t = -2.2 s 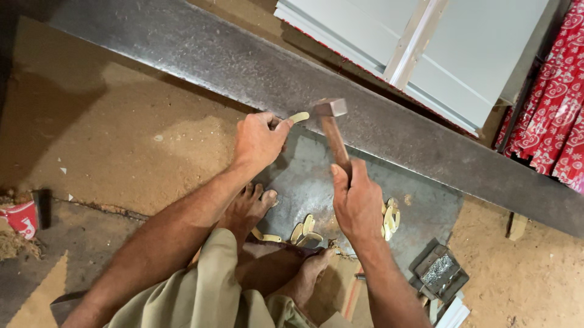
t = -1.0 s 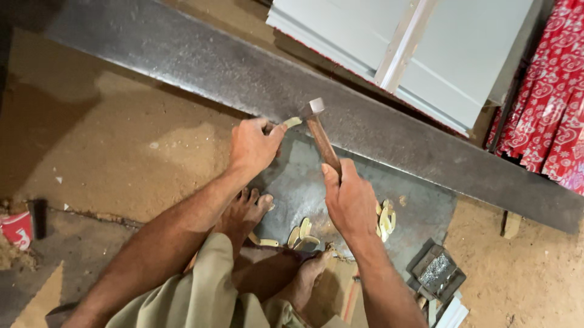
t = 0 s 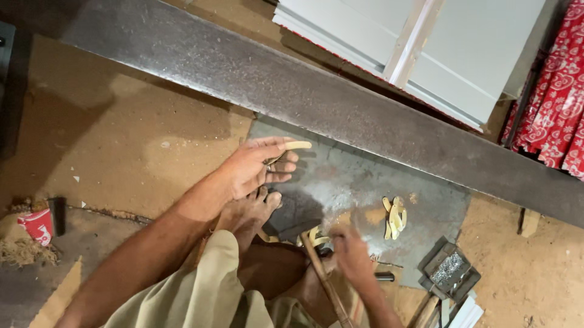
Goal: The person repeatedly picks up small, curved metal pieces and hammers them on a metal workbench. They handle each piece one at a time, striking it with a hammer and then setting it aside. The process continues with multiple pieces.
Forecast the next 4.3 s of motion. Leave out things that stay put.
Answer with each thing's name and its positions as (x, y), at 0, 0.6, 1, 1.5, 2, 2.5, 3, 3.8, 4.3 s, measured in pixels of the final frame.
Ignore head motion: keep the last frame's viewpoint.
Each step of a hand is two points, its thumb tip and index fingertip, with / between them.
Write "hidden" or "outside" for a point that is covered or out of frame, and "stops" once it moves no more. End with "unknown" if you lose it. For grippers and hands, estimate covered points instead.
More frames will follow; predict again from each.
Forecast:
wooden-handled hammer: (317, 261) (317, 261) (317, 261) (317, 261) (315, 264) (322, 229) (327, 153) (349, 237) (349, 237)
curved brass hinged piece: (290, 147) (271, 138) (273, 117) (287, 119) (287, 120) (288, 120) (288, 120) (363, 213) (412, 222)
left hand: (281, 148)/(293, 146) (271, 148)/(277, 139) (269, 123)/(273, 115) (282, 114)/(284, 110) (281, 115)/(283, 112) (279, 117)/(278, 114) (279, 116)/(277, 115) (310, 211)/(309, 209) (305, 246)/(314, 241)
right hand: (335, 235)/(332, 232) (323, 172)/(326, 174) (293, 115)/(305, 115) (337, 185)/(344, 199) (318, 275)/(333, 269) (330, 256)/(341, 255) (340, 187)/(342, 186) (361, 220)/(358, 228) (440, 268)/(446, 273)

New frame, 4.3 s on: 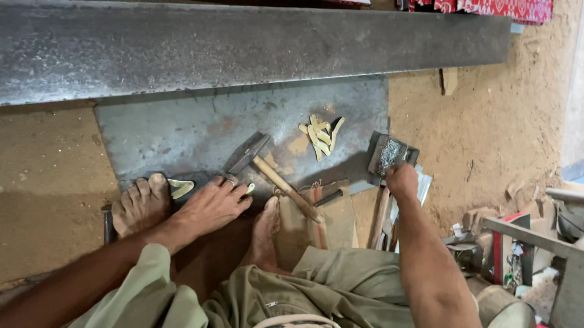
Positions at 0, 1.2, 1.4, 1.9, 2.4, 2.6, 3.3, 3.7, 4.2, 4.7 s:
wooden-handled hammer: (274, 177) (274, 177) (274, 177) (274, 177) (274, 177) (274, 177) (273, 173) (267, 168) (227, 108) (266, 203)
curved brass hinged piece: (248, 189) (141, 132) (107, 117) (149, 142) (125, 102) (115, 83) (130, 84) (132, 86) (130, 84) (150, 148)
left hand: (238, 205)/(246, 196) (131, 136)/(135, 120) (100, 120)/(106, 111) (143, 150)/(153, 146) (111, 110)/(123, 109) (104, 87)/(112, 74) (118, 85)/(125, 78) (121, 89)/(121, 87) (118, 88)/(116, 86) (139, 140)/(147, 135)
right hand: (377, 159)/(384, 161) (220, 73)/(218, 67) (144, 70)/(145, 63) (166, 145)/(190, 157) (180, 109)/(196, 111) (240, 124)/(253, 127) (265, 172)/(280, 165) (266, 173)/(273, 165) (211, 126)/(212, 118) (268, 172)/(268, 175)

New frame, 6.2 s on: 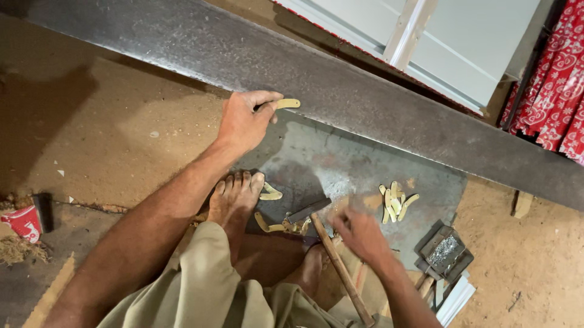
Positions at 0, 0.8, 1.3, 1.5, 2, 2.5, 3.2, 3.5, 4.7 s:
wooden-handled hammer: (328, 244) (365, 164) (339, 205) (333, 229) (328, 202) stops
curved brass hinged piece: (284, 104) (283, 104) (217, 122) (191, 131) (179, 135) stops
curved brass hinged piece: (272, 193) (272, 193) (272, 193) (272, 193) (281, 187) (291, 181) (292, 182) (287, 169) (264, 103)
left hand: (274, 103)/(281, 95) (271, 105)/(270, 96) (211, 121)/(205, 114) (188, 131)/(173, 118) (278, 191)/(284, 184) (286, 174)/(293, 170) (288, 186)/(292, 189) (266, 216)/(268, 213) (259, 105)/(268, 99)
right hand: (331, 218)/(340, 224) (355, 196)/(361, 194) (333, 219)/(340, 233) (314, 221)/(323, 212) (289, 198)/(293, 188) (289, 191)/(288, 193) (296, 194)/(295, 199) (294, 234)/(300, 238) (295, 107)/(301, 105)

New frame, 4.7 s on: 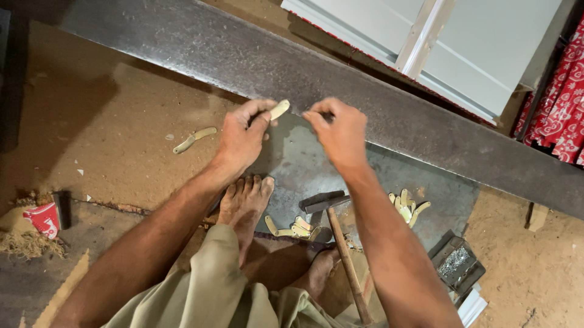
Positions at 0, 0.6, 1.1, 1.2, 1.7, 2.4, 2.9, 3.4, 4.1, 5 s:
wooden-handled hammer: (339, 239) (339, 239) (342, 223) (343, 222) (344, 156) (340, 165) (329, 243) (329, 243) (329, 243) (326, 232)
curved brass hinged piece: (277, 110) (294, 114) (295, 115) (296, 115) (294, 114) (292, 115) (284, 125) (286, 114) (283, 109) (295, 110)
left hand: (272, 112)/(281, 105) (288, 111)/(292, 106) (288, 114)/(290, 109) (287, 114)/(289, 108) (288, 112)/(283, 107) (288, 116)/(282, 108) (293, 126)/(297, 124) (276, 124)/(280, 120) (271, 115)/(278, 109) (285, 109)/(286, 106)
right hand: (306, 114)/(313, 112) (344, 196)/(354, 199) (341, 232)/(353, 229) (341, 230)/(354, 225) (343, 174)/(352, 170) (341, 189)/(346, 190) (349, 211)/(343, 204) (330, 168)/(332, 169) (309, 110)/(312, 107) (324, 239)/(333, 233)

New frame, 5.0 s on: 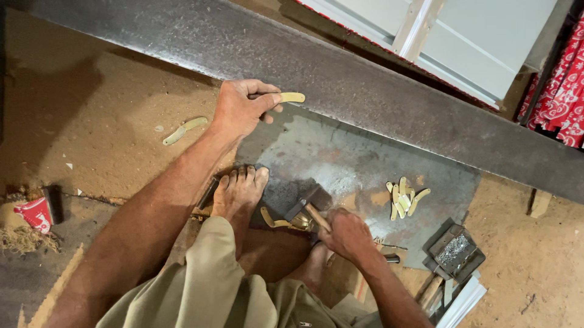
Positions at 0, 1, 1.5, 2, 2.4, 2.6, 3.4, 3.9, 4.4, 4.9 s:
wooden-handled hammer: (323, 223) (343, 180) (339, 228) (339, 228) (339, 228) (339, 228) (339, 228) (340, 225) (339, 195) (335, 133)
curved brass hinged piece: (288, 97) (266, 110) (193, 124) (185, 130) stops
curved brass hinged piece: (272, 221) (272, 221) (271, 219) (300, 210) (295, 173) (289, 143) (290, 96) (293, 98) stops
left hand: (278, 97)/(279, 93) (255, 108)/(256, 98) (204, 144)/(200, 132) (286, 207)/(288, 202) (293, 175)/(299, 168) (289, 143)/(292, 138) (286, 89)/(286, 83) (290, 90)/(288, 86) (286, 97)/(281, 99) (283, 98)/(278, 98)
right hand: (322, 229)/(332, 223) (332, 186)/(341, 188) (291, 230)/(284, 219) (300, 209)/(303, 201) (334, 184)/(331, 178) (330, 164)/(331, 165) (343, 105)/(341, 109) (332, 221)/(346, 218) (336, 199)/(345, 198) (334, 152)/(346, 158)

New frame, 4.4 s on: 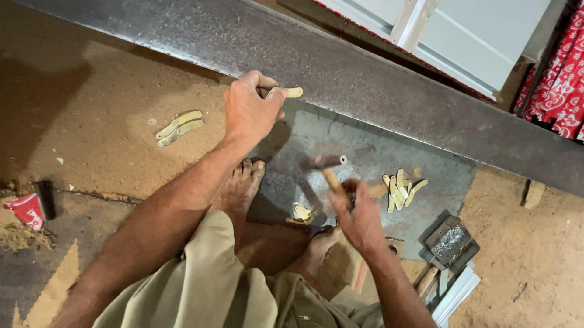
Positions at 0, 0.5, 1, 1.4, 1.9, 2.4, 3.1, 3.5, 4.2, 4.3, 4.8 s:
wooden-handled hammer: (336, 189) (333, 125) (326, 231) (326, 231) (326, 231) (326, 231) (322, 221) (341, 156) (334, 128) (343, 154) (348, 209)
curved brass hinged piece: (289, 93) (289, 93) (282, 147) (261, 118) (267, 93) (285, 87) (287, 89) (288, 89) (285, 89) (268, 103) (181, 119)
left hand: (281, 89)/(277, 91) (279, 90)/(273, 90) (274, 138)/(285, 137) (265, 132)/(268, 113) (259, 99)/(264, 87) (280, 85)/(282, 75) (279, 87)/(281, 81) (279, 89)/(279, 83) (276, 93)/(275, 84) (256, 108)/(255, 97) (192, 133)/(189, 124)
right hand: (334, 193)/(342, 191) (331, 145)/(344, 152) (340, 203)/(335, 196) (322, 167)/(323, 165) (296, 88)/(308, 87) (331, 165)/(338, 176) (322, 223)/(332, 221) (336, 177)/(350, 171) (335, 148)/(344, 156) (339, 169)/(345, 181) (306, 213)/(312, 208)

